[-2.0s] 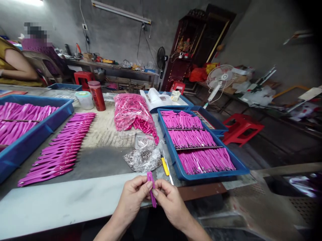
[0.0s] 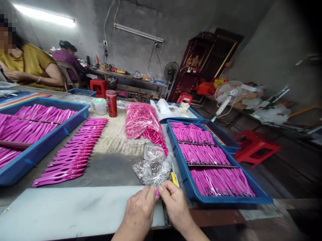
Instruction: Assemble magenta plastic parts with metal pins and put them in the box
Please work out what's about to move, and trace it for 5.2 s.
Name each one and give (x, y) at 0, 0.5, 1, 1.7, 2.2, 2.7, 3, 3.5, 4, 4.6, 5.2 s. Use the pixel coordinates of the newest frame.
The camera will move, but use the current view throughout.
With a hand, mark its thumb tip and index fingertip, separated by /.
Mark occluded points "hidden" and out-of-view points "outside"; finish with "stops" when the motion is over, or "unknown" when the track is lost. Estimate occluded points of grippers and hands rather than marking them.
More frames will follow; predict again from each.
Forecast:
long magenta plastic half: (156, 193) (146, 184) (147, 184) (147, 185) (151, 195) (155, 200) (155, 202) (155, 204) (155, 206) (154, 209) (154, 209)
long magenta plastic half: (157, 193) (148, 184) (149, 184) (148, 185) (153, 196) (156, 201) (157, 203) (156, 205) (155, 206) (155, 210) (155, 210)
dark magenta pointed cap: hidden hidden hidden (159, 160) (164, 185) (165, 192) (166, 197) (163, 198) (160, 203) (160, 207) (159, 208)
left hand: (156, 194)/(157, 192) (143, 186)/(145, 183) (144, 187)/(147, 180) (144, 188)/(147, 184) (150, 200)/(152, 194) (153, 206)/(154, 201) (153, 208)/(154, 201) (152, 209)/(154, 201) (153, 210)/(155, 204) (152, 214)/(154, 212) (151, 214)/(153, 213)
right hand: (159, 185)/(160, 196) (155, 143)/(155, 145) (152, 134)/(151, 135) (161, 158)/(162, 157) (166, 182)/(167, 181) (167, 187)/(168, 193) (168, 187)/(170, 198) (165, 187)/(168, 200) (162, 191)/(163, 205) (159, 210)/(154, 209) (158, 211)/(153, 210)

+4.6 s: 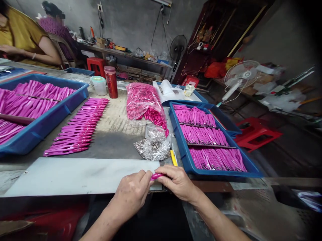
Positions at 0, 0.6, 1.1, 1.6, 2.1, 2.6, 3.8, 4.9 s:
long magenta plastic half: (152, 177) (152, 177) (153, 177) (151, 174) (145, 167) stops
long magenta plastic half: (153, 177) (153, 178) (153, 178) (152, 175) (146, 168) stops
dark magenta pointed cap: (157, 175) (157, 176) (157, 176) (156, 173) (150, 165) stops
small metal pin: hidden hidden hidden hidden hidden hidden (156, 154) (158, 161)
left hand: (150, 180)/(152, 179) (150, 180)/(152, 180) (148, 180)/(151, 180) (146, 176)/(150, 177) (143, 169)/(143, 170) stops
right hand: (157, 177)/(153, 177) (156, 178)/(151, 177) (155, 179)/(150, 178) (155, 176)/(150, 174) (163, 154)/(159, 153) (157, 147)/(156, 150) (158, 155)/(161, 161) (160, 160)/(161, 167)

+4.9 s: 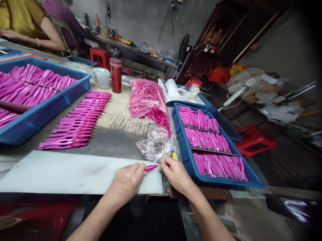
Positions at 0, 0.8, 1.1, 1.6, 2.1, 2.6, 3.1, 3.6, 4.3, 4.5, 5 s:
right hand: (163, 163)/(164, 170) (161, 168)/(159, 173) (162, 167)/(160, 171) (154, 168)/(156, 175) (153, 165)/(155, 173) (153, 167)/(153, 174) (153, 166)/(152, 173) (161, 151)/(157, 153) (158, 149)/(157, 152) stops

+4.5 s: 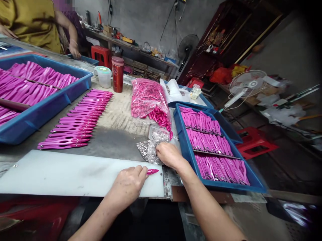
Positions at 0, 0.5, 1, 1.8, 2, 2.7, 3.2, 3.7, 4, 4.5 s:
small metal pin: hidden (158, 150) (161, 171) (160, 169) (161, 171) hidden hidden hidden hidden hidden
right hand: (159, 151)/(158, 154) (160, 150)/(159, 154) (164, 171)/(164, 177) (163, 169)/(162, 175) (165, 171)/(164, 177) (156, 172)/(152, 177) (155, 172)/(150, 176) (157, 172)/(152, 179) (155, 172)/(154, 182) (155, 171)/(154, 181)

